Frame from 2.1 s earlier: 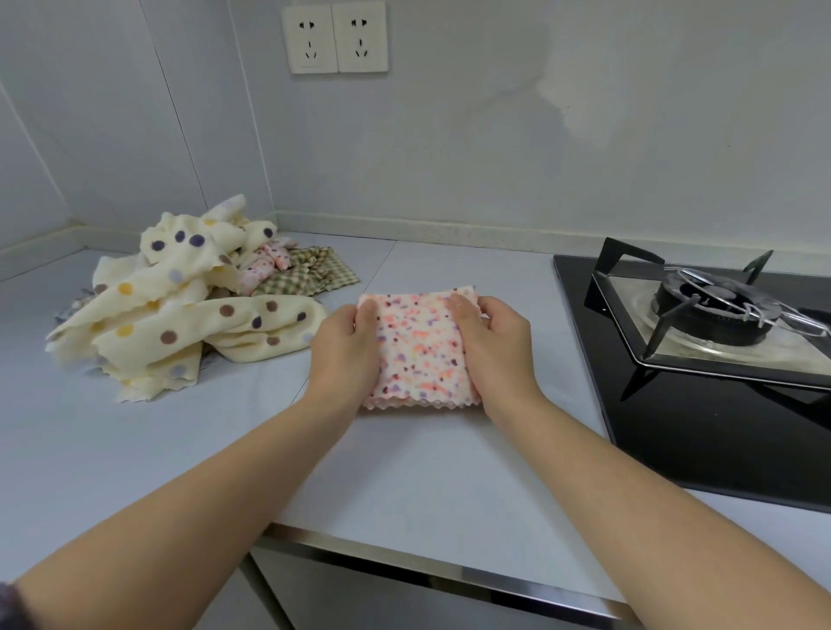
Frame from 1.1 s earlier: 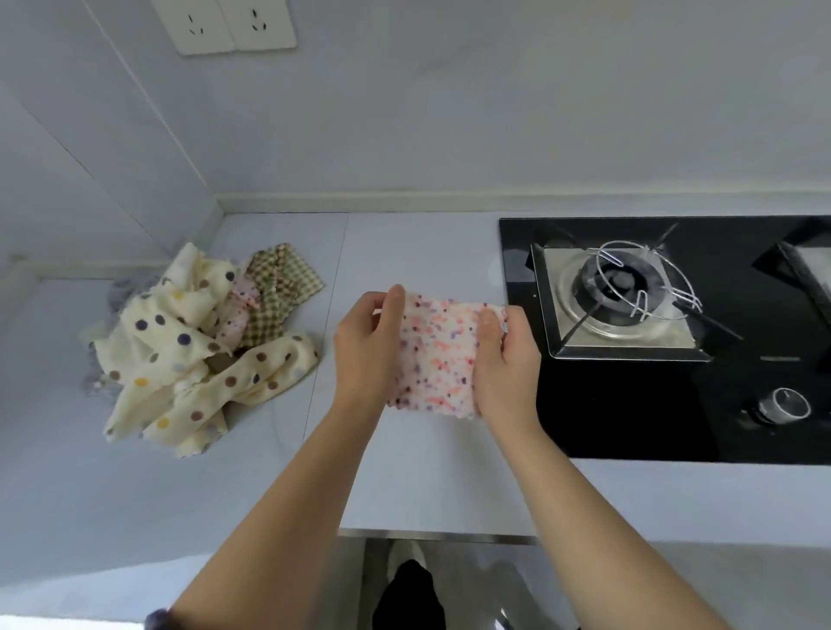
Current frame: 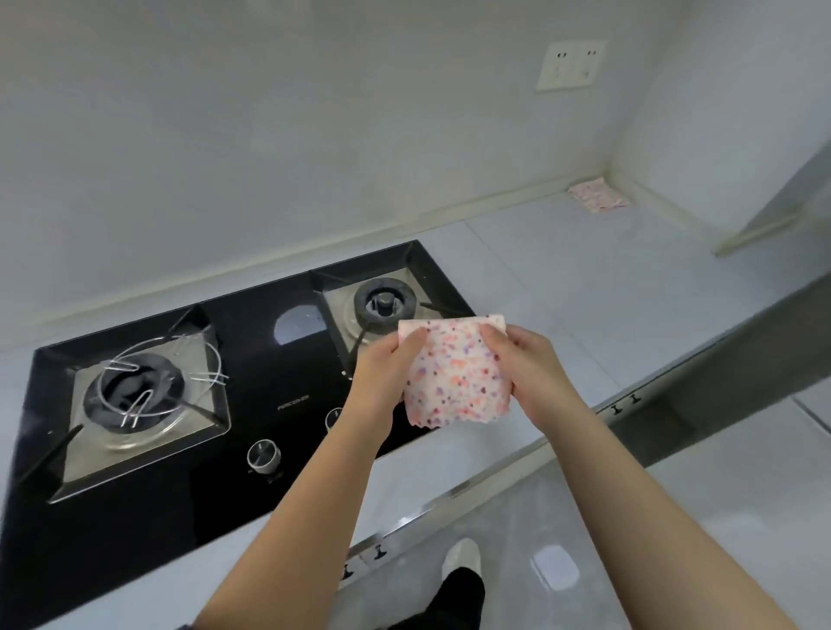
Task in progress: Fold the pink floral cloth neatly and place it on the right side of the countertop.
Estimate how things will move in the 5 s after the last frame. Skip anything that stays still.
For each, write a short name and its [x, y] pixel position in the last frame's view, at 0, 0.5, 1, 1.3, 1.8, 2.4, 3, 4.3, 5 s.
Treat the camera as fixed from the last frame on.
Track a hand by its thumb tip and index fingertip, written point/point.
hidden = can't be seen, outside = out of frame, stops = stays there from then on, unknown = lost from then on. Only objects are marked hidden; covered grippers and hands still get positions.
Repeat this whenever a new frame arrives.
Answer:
pink floral cloth: [453, 370] [586, 254] [625, 211] [631, 183] [610, 179] [610, 174] [642, 162] hidden hidden
left hand: [423, 331]/[430, 333] [551, 258]/[554, 260] [589, 230]/[592, 231] [599, 197]/[598, 201] [580, 190]/[578, 198] [600, 200]/[585, 187] [581, 258]/[560, 251] outside outside
right hand: [483, 325]/[471, 334] [601, 255]/[587, 263] [624, 213]/[615, 219] [630, 188]/[626, 198] [614, 177]/[608, 178] [603, 194]/[596, 184] [589, 250]/[582, 235] [64, 475]/[37, 459] outside

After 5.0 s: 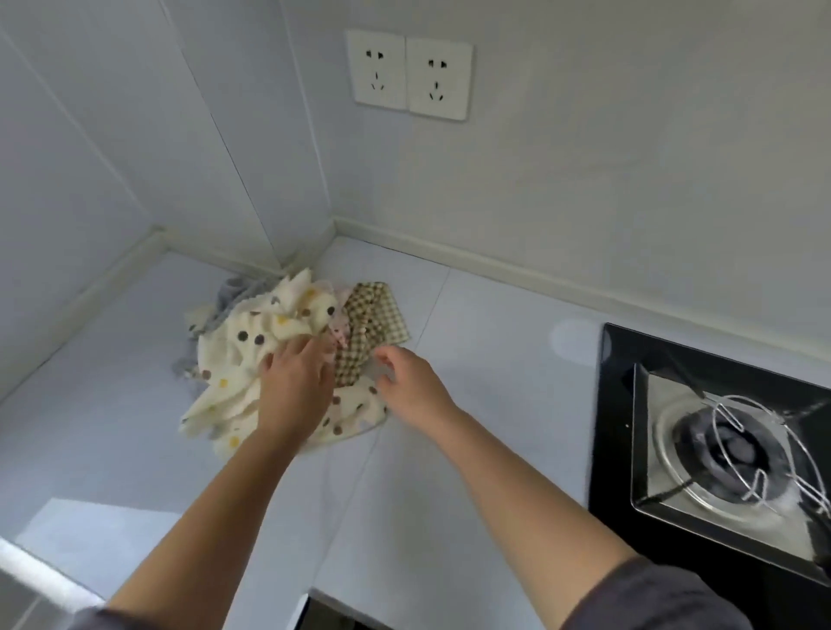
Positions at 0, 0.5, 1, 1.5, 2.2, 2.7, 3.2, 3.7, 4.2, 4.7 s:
pink floral cloth: [339, 325] [334, 307] [413, 371] [453, 460] [439, 449] [457, 450] [487, 444] [492, 441] [460, 441] [462, 451]
left hand: [321, 369]/[325, 354] [303, 339]/[304, 325] [303, 339]/[300, 319] [386, 436]/[387, 427] [369, 423]/[377, 400] [382, 426]/[382, 419] [442, 434]/[460, 417] [459, 417]/[455, 421] [393, 417]/[380, 402] [415, 444]/[409, 445]
right hand: [376, 371]/[371, 352] [384, 303]/[375, 306] [480, 337]/[473, 335] [533, 453]/[527, 451] [453, 478]/[455, 441] [476, 463]/[486, 441] [470, 474]/[463, 436] [467, 476]/[470, 433] [464, 492]/[480, 433] [520, 464]/[510, 439]

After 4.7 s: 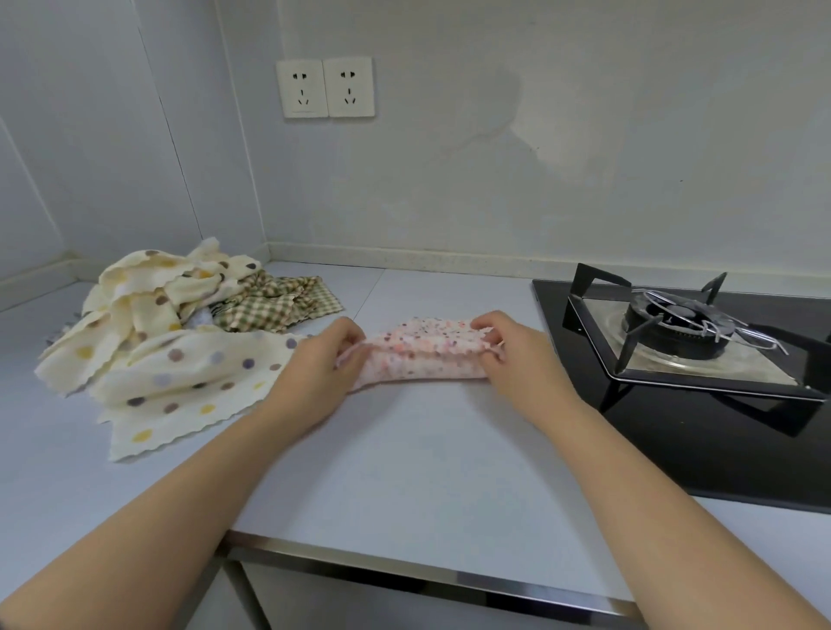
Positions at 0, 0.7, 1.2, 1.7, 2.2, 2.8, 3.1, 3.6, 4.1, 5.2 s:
pink floral cloth: [423, 348] [424, 367] [421, 396] [416, 424] [420, 425] [413, 381] [412, 368] [410, 371] [406, 374] [405, 344]
left hand: [368, 344]/[361, 348] [325, 289]/[349, 306] [324, 341]/[340, 334] [310, 361]/[313, 380] [353, 393]/[350, 367] [356, 387]/[358, 372] [352, 378]/[356, 359] [354, 373]/[358, 365] [346, 359]/[349, 360] [312, 293]/[309, 316]
right hand: [488, 348]/[470, 324] [522, 292]/[506, 293] [519, 309]/[506, 323] [493, 352]/[496, 398] [459, 390]/[456, 375] [421, 410]/[426, 379] [459, 386]/[434, 359] [446, 398]/[428, 355] [465, 381]/[437, 353] [487, 326]/[489, 332]

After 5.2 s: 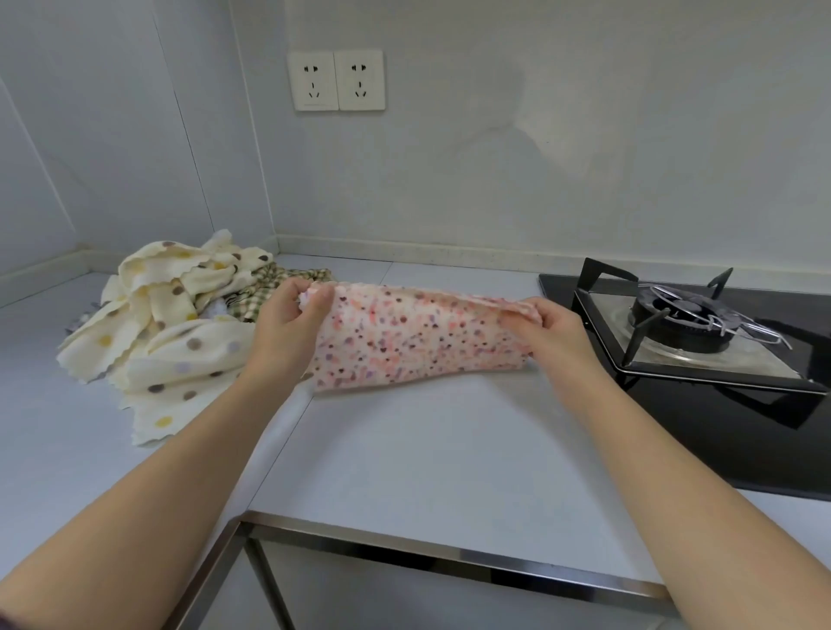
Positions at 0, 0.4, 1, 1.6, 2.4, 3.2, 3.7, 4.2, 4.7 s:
pink floral cloth: [418, 334] [441, 382] [434, 384] [420, 383] [432, 389] [435, 367] [441, 364] [443, 389] [437, 393]
left hand: [329, 283]/[326, 306] [357, 326]/[346, 300] [412, 376]/[402, 329] [338, 371]/[329, 323] [422, 408]/[416, 392] [384, 386]/[411, 355] [407, 324]/[388, 351] [406, 362]/[412, 372] [398, 344]/[390, 357]
right hand: [499, 317]/[501, 323] [515, 321]/[517, 302] [437, 391]/[443, 349] [458, 378]/[448, 346] [484, 357]/[451, 343] [470, 372]/[448, 375] [462, 331]/[454, 347] [463, 359]/[466, 372] [472, 360]/[488, 379]

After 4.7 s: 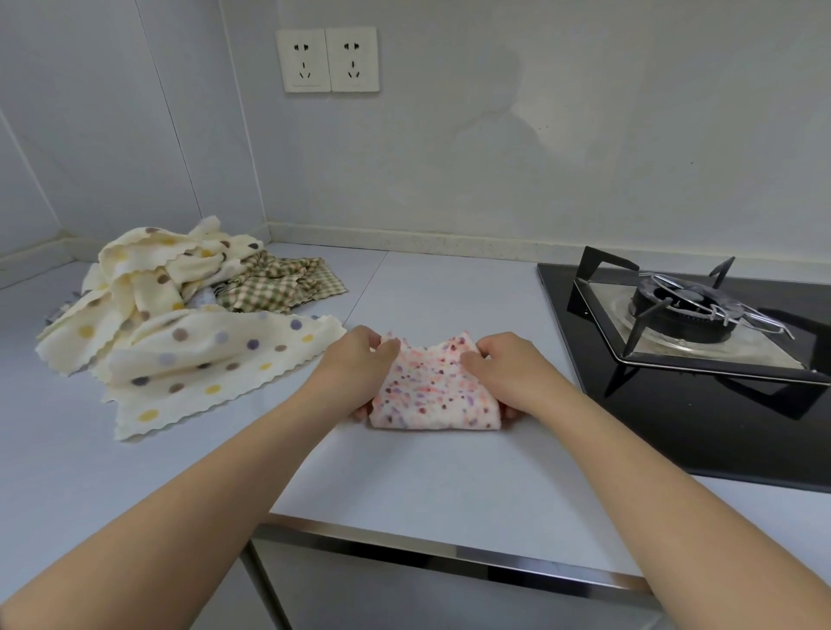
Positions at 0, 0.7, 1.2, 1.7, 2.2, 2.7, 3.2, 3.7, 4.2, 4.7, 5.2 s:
pink floral cloth: [432, 386] [440, 386] [434, 355] [438, 340] [426, 363] [421, 376] [578, 271] outside outside outside outside
left hand: [393, 335]/[384, 348] [436, 388]/[441, 358] [414, 374]/[417, 381] [402, 312]/[412, 317] [366, 308]/[369, 341] [380, 298]/[386, 327] [565, 160]/[584, 167] outside outside outside outside
right hand: [469, 352]/[485, 371] [509, 324]/[498, 335] [482, 377]/[452, 355] [459, 325]/[469, 317] [469, 297]/[467, 325] [471, 310]/[471, 344] [663, 174]/[651, 182] outside outside outside outside

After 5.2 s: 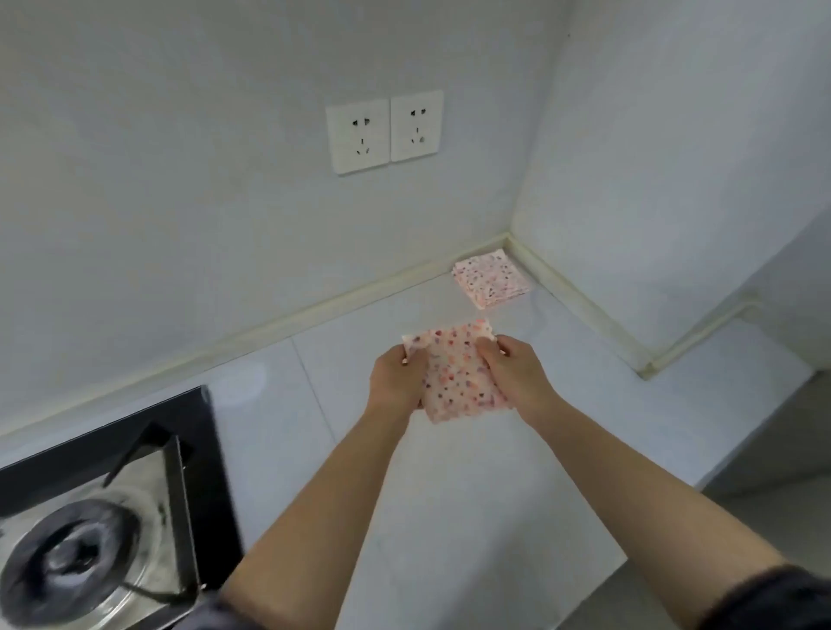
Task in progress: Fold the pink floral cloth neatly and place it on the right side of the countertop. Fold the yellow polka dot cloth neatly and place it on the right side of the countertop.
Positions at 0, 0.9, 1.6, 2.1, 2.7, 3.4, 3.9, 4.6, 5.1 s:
pink floral cloth: [457, 370] [485, 285] [482, 277] [487, 269] [487, 269] hidden hidden hidden hidden
left hand: [416, 350]/[426, 352] [466, 260]/[459, 263] [484, 284]/[463, 265] [372, 442]/[356, 415] outside outside unknown
right hand: [480, 339]/[490, 366] [508, 253]/[513, 245] [494, 271]/[498, 259] [399, 403]/[393, 373] outside outside outside outside outside

